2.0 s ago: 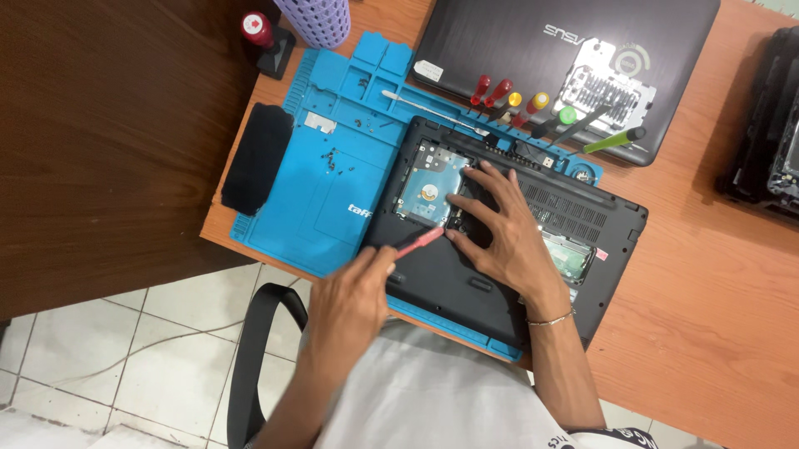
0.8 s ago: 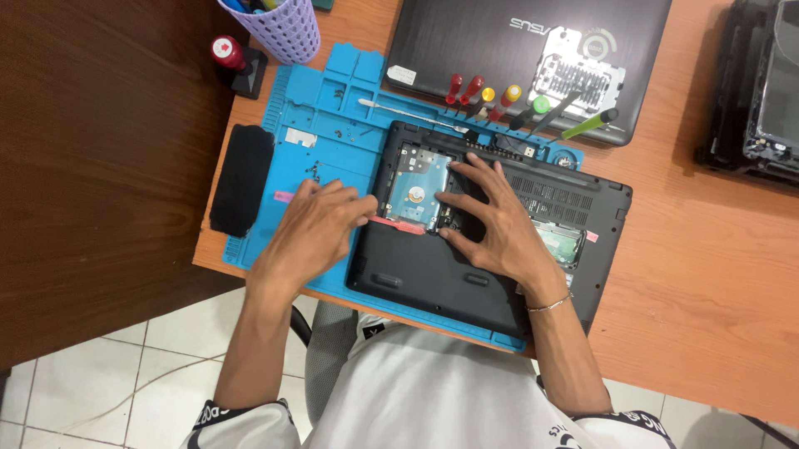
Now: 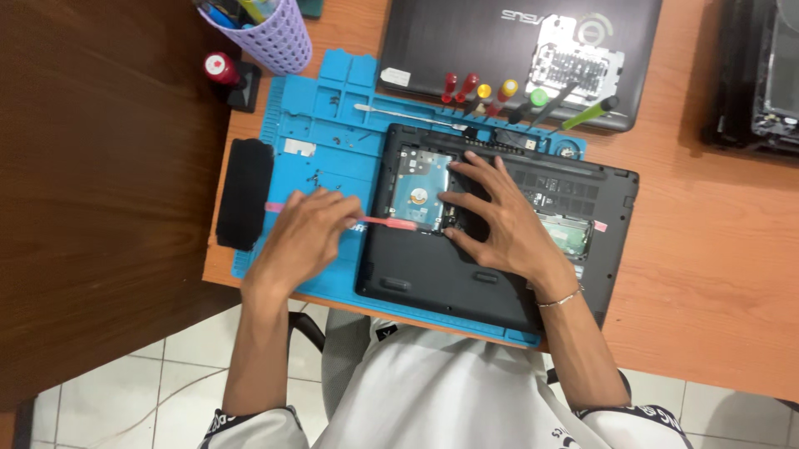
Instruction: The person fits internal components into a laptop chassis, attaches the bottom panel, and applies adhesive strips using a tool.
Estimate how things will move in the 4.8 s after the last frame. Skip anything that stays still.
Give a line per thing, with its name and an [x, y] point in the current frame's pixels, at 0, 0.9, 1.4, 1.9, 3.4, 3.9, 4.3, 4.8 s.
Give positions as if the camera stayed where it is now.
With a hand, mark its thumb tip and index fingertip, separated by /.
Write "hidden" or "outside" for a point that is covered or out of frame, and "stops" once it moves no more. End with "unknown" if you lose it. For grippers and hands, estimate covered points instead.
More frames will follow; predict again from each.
pink toothbrush: [343, 216] [324, 228] [330, 228] [356, 251] [384, 220] [382, 214] [387, 209] [388, 206]
left hand: [351, 221]/[351, 223] [326, 228]/[333, 227] [336, 226]/[336, 230] [355, 253]/[354, 248] [389, 219]/[386, 218] [388, 215]/[385, 215] [391, 208]/[387, 206] [391, 204]/[388, 203]

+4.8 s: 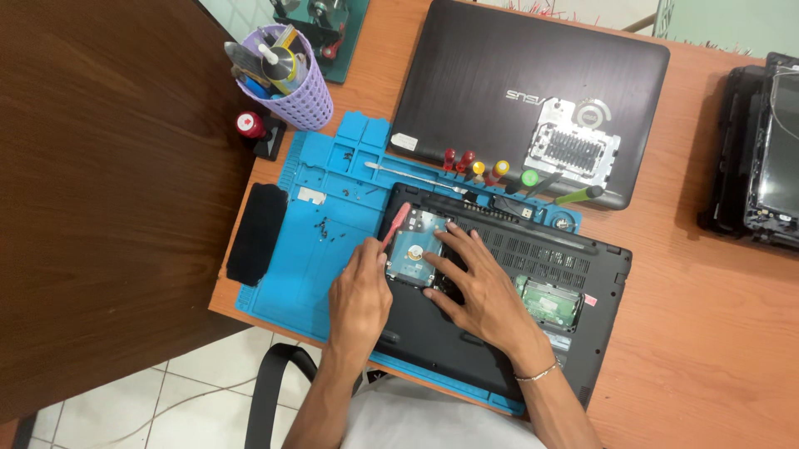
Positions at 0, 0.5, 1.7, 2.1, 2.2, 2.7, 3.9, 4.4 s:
pink toothbrush: [377, 253] [374, 252] [326, 284] [322, 271] [324, 271] [339, 272] [343, 278] [343, 281]
left hand: [380, 251]/[378, 250] [378, 256]/[375, 255] [323, 287]/[333, 282] [322, 278]/[335, 277] [324, 278]/[334, 276] [342, 276]/[350, 278] [342, 283]/[349, 287] [349, 284]/[352, 284]
right hand: [425, 294]/[422, 253] [426, 291]/[425, 252] [430, 289]/[428, 253] [432, 288]/[428, 253] [432, 288]/[428, 254] [432, 286]/[428, 254] [438, 283]/[434, 249] [441, 282]/[439, 245]

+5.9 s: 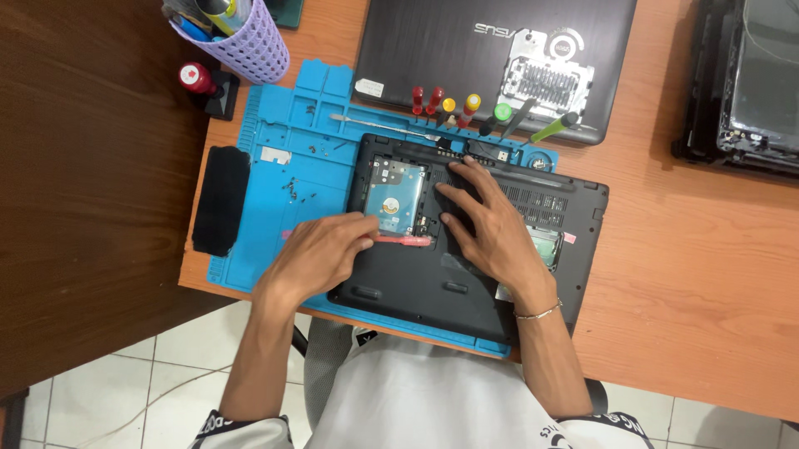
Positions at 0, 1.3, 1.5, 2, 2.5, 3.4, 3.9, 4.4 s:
pink toothbrush: [358, 237] [354, 210] [350, 192] [353, 169] [333, 152] [350, 198] [432, 232] [445, 225]
left hand: [369, 236]/[367, 237] [362, 211]/[361, 210] [361, 193]/[358, 191] [357, 168]/[356, 164] [340, 157]/[344, 156] [348, 205]/[348, 197] [438, 236]/[447, 228] [439, 230]/[452, 226]
right hand: [444, 221]/[439, 188] [445, 217]/[439, 188] [445, 218]/[438, 189] [443, 216]/[437, 188] [441, 215]/[440, 190] [514, 236]/[521, 222] [525, 287]/[571, 238] [529, 286]/[564, 244]

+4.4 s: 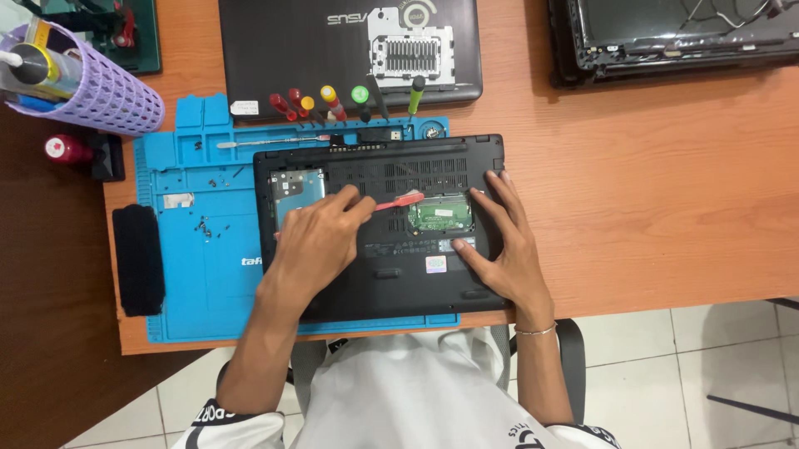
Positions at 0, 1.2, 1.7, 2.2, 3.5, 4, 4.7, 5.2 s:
pink toothbrush: [353, 213] [355, 225] [351, 217] [362, 233] [349, 230] [384, 229] [397, 220] [397, 213]
left hand: [350, 220]/[360, 212] [343, 242]/[363, 225] [343, 227]/[363, 210] [368, 237]/[372, 231] [363, 233]/[362, 231] [390, 233]/[393, 226] [406, 225]/[407, 219] [398, 215]/[408, 208]

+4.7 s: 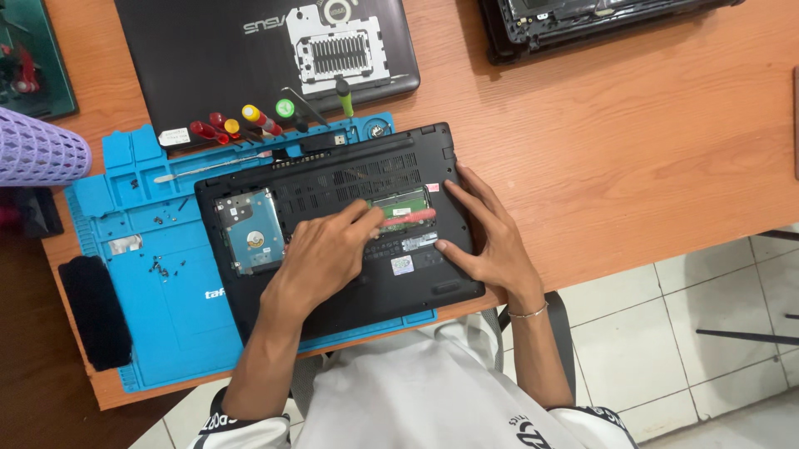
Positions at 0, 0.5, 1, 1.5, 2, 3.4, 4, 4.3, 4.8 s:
pink toothbrush: [362, 229] [361, 222] [361, 212] [367, 206] [336, 214] [313, 237] [315, 247] [320, 239] [326, 231]
left hand: [372, 233]/[373, 226] [363, 224]/[371, 215] [369, 211]/[371, 206] [366, 209]/[370, 203] [349, 214]/[350, 205] [303, 243]/[320, 219] [324, 244]/[328, 235] [330, 235]/[331, 226] [338, 230]/[338, 221]

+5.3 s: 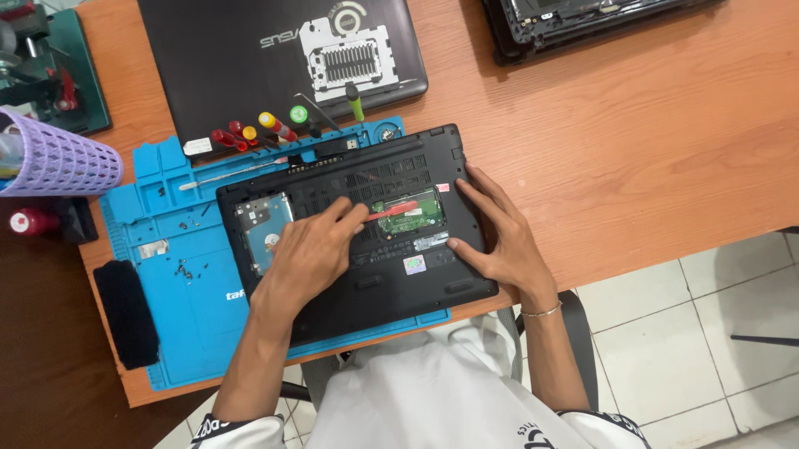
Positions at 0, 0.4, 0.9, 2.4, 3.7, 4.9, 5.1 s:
pink toothbrush: [348, 224] [334, 227] [340, 222] [369, 226] [330, 243] [372, 224] [368, 218]
left hand: [347, 228]/[354, 215] [337, 230]/[341, 222] [352, 224]/[354, 216] [384, 229]/[379, 225] [338, 240]/[337, 233] [382, 231]/[386, 221] [373, 223]/[381, 213]

